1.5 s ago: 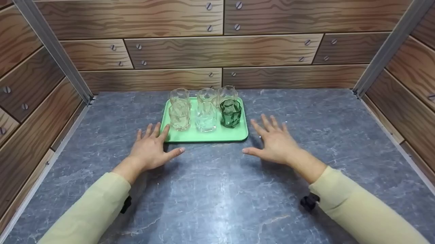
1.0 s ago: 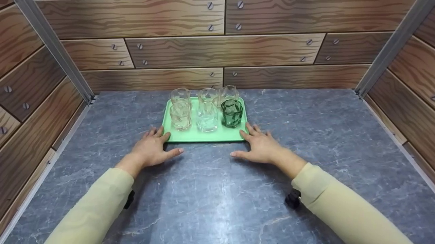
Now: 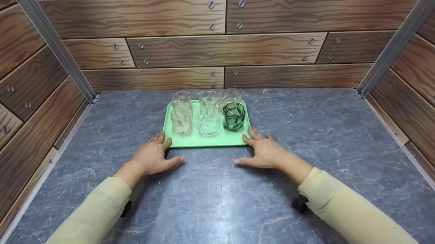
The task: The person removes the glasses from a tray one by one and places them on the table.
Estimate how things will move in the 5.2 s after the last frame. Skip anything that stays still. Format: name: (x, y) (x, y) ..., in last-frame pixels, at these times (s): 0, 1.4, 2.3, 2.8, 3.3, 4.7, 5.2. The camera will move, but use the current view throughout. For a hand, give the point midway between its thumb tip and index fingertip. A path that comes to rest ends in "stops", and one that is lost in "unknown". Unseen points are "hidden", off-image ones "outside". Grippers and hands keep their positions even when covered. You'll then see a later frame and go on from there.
green plastic tray: (207, 125) (212, 145) (215, 154) stops
dark smoky glass: (234, 117) (242, 137) (246, 146) stops
pale pink glass: (231, 98) (239, 116) (242, 124) stops
pale blue glass: (209, 123) (215, 143) (217, 153) stops
pale pink glass: (209, 101) (215, 119) (218, 128) stops
pale pink glass: (182, 121) (185, 142) (186, 153) stops
pale pink glass: (181, 100) (185, 119) (186, 127) stops
right hand: (245, 150) (255, 177) (260, 189) (261, 189) (264, 177) (250, 145) (250, 146)

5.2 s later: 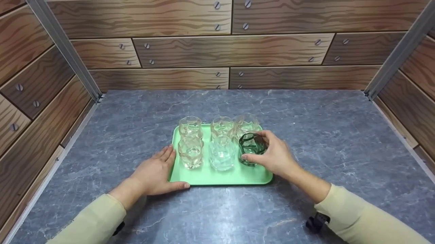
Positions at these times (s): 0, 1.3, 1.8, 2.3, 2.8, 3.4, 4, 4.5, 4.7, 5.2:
dark smoky glass: (251, 148) (286, 113) (283, 112) (278, 114) stops
right hand: (254, 148) (291, 111) (287, 110) (282, 112) (281, 113) (284, 111) (278, 98) (258, 112) (254, 117) (250, 124)

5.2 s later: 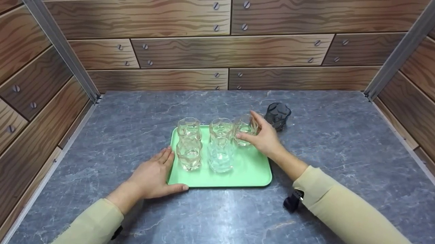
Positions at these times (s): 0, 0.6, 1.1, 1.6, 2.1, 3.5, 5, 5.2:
pale pink glass: (245, 130) (246, 130) (246, 130) (260, 111) (293, 97) (308, 116) (305, 119) (304, 120)
right hand: (249, 125) (248, 127) (248, 125) (263, 107) (296, 94) (311, 112) stops

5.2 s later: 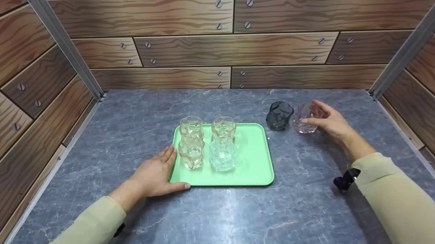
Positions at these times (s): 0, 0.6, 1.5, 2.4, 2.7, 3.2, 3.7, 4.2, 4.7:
pale blue glass: (223, 155) (223, 155) (223, 155) (223, 154) (223, 154) (223, 155) (239, 143) (268, 130) (283, 129)
right hand: (313, 114) (317, 97) (247, 138) (226, 150) (224, 150) (226, 151) (244, 141) (272, 127) (287, 126)

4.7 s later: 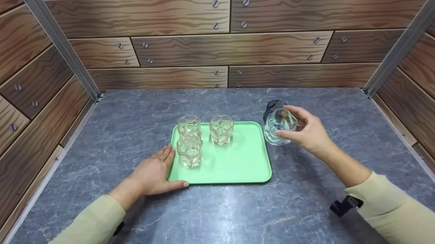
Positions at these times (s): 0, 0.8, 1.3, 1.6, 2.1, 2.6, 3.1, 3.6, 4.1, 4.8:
pale blue glass: (280, 127) (282, 133) (280, 136) (280, 136) stops
right hand: (284, 123) (287, 129) (285, 132) (285, 132) (285, 132) (286, 132) (285, 117) (243, 114) (227, 124) (225, 126)

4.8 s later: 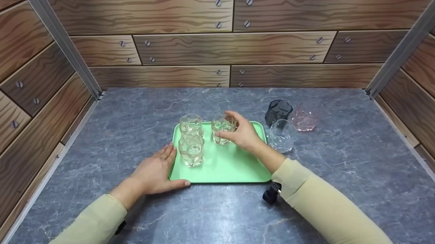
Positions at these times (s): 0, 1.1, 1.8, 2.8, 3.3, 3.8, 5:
pale pink glass: (224, 129) (227, 130) (271, 117) (322, 123) (319, 132) (317, 134) (313, 135)
right hand: (226, 125) (231, 127) (274, 115) (324, 118) (324, 127) (321, 130) (315, 132)

